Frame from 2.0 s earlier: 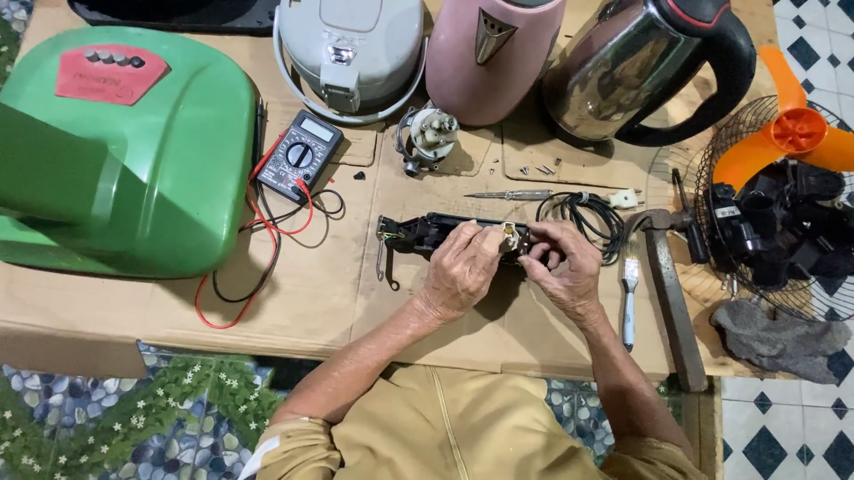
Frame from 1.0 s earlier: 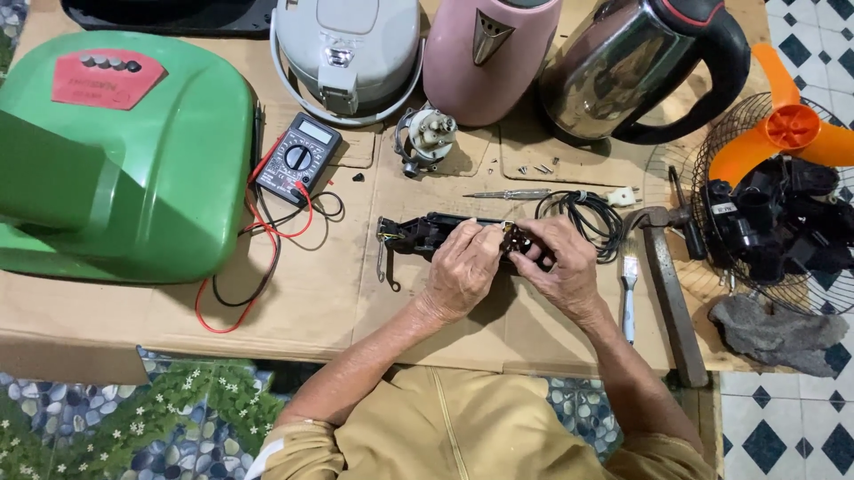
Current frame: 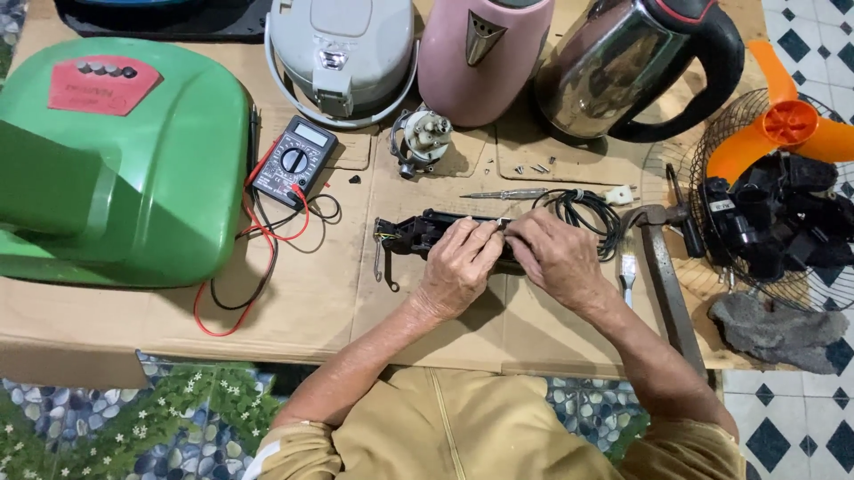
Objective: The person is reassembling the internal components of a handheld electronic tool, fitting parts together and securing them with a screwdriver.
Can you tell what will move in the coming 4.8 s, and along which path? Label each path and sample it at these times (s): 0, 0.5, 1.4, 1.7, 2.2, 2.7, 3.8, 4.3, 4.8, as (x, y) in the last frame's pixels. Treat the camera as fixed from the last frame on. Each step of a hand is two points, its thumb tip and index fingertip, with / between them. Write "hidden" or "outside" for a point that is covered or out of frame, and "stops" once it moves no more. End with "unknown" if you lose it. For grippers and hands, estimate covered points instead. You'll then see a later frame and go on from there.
right hand: (513, 232)/(510, 227) (512, 232)/(506, 226) (518, 240)/(517, 224) (517, 237)/(507, 215) (517, 239)/(504, 217) (564, 172)/(562, 166) (500, 155)/(502, 147) (542, 150)/(539, 142) (529, 165)/(529, 156)

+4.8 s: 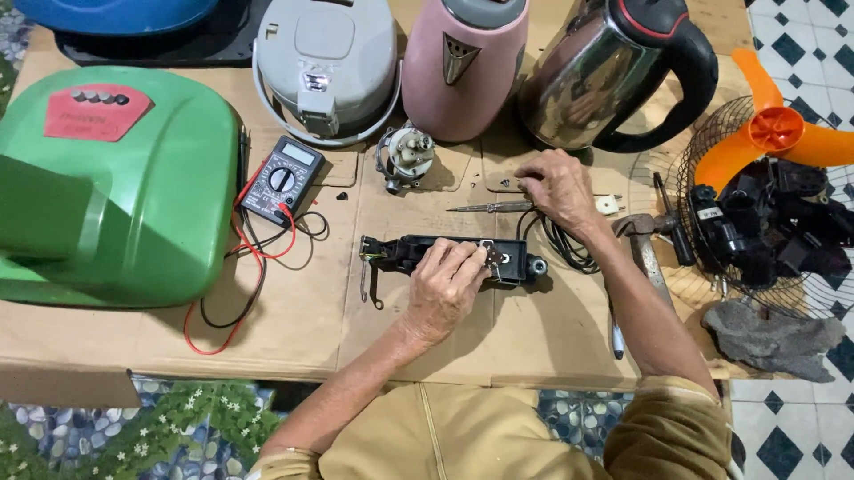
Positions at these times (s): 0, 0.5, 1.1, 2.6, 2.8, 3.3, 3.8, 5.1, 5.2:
small metal screw: (506, 183) (504, 182) (504, 182) (530, 239) (515, 259) (507, 257) (500, 258) (514, 256) (508, 259)
right hand: (519, 181)/(517, 172) (505, 183)/(506, 173) (508, 185)/(510, 179) (532, 243)/(532, 236) (514, 261)/(516, 256) (509, 257)/(510, 253) (506, 256)/(502, 256) (520, 256)/(519, 256) (516, 260)/(514, 259)

